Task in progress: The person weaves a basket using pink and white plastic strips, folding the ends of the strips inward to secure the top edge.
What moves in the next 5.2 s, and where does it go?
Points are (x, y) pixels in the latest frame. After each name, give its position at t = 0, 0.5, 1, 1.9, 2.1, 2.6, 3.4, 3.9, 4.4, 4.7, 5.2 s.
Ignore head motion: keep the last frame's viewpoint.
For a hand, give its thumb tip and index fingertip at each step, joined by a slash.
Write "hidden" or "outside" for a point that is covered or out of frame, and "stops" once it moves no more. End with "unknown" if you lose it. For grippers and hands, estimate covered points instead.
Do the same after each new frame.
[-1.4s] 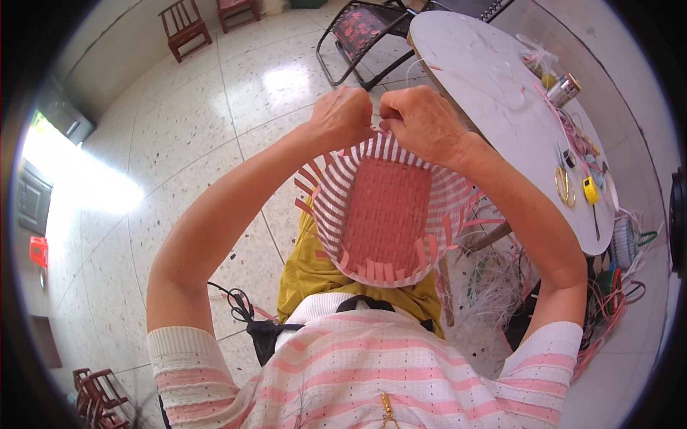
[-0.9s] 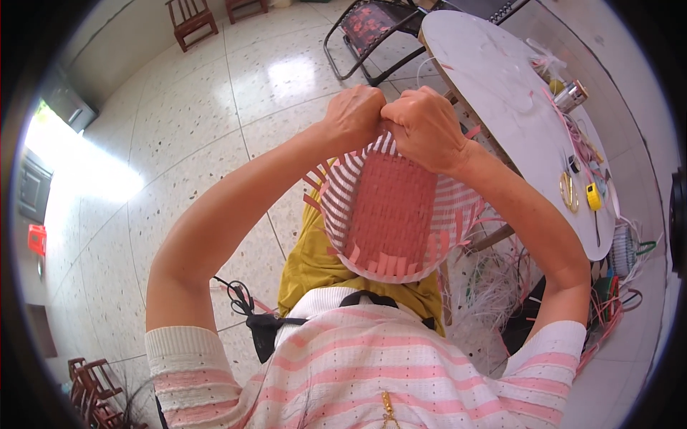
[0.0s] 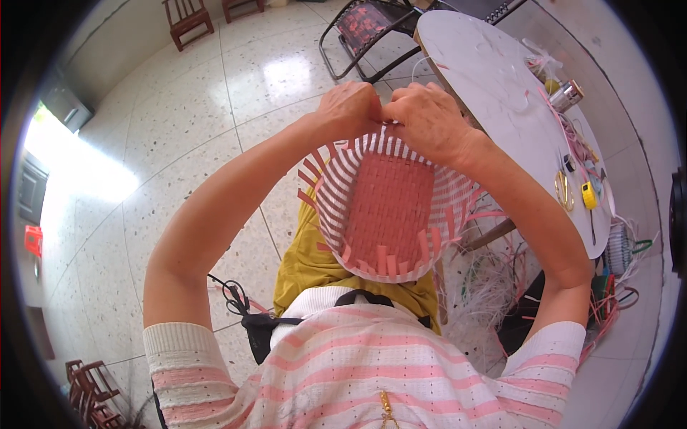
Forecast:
left hand: (375, 128)/(370, 122) (380, 124)/(367, 117) (389, 126)/(377, 119) (399, 127)/(386, 121) (399, 129)/(383, 121) (398, 125)/(389, 121) (406, 123)/(393, 125) (405, 121)/(392, 118) (400, 124)/(383, 115) (400, 126)/(383, 120) (399, 127)/(386, 121)
right hand: (399, 125)/(392, 120) (391, 121)/(389, 128) (403, 116)/(402, 123) (414, 119)/(410, 121) (416, 122)/(410, 126) (425, 112)/(418, 113) (425, 121)/(427, 124) (430, 114)/(432, 114) (410, 119)/(404, 119) (413, 121)/(407, 122) (415, 119)/(411, 121)

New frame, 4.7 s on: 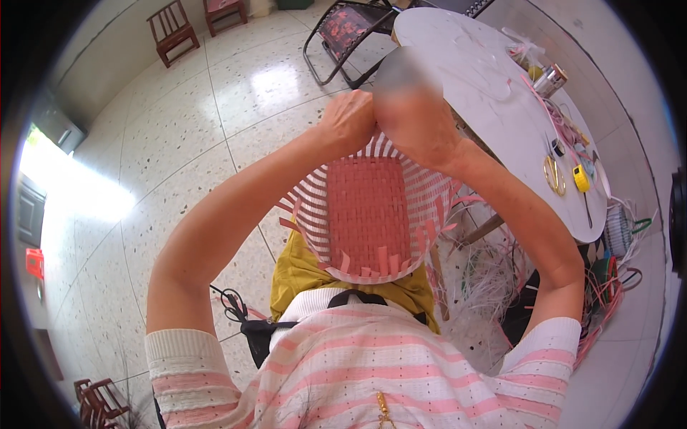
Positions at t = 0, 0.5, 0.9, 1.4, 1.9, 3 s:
left hand: (379, 125)/(362, 121) (379, 126)/(365, 122) (385, 128)/(364, 125) (387, 126)/(369, 123) (391, 129)/(370, 126) (404, 135)/(391, 130)
right hand: (389, 119)/(384, 120) (391, 117)/(388, 119) (397, 125)/(390, 124) (407, 118)/(402, 119) (407, 125)/(400, 128) (418, 125)/(411, 127)

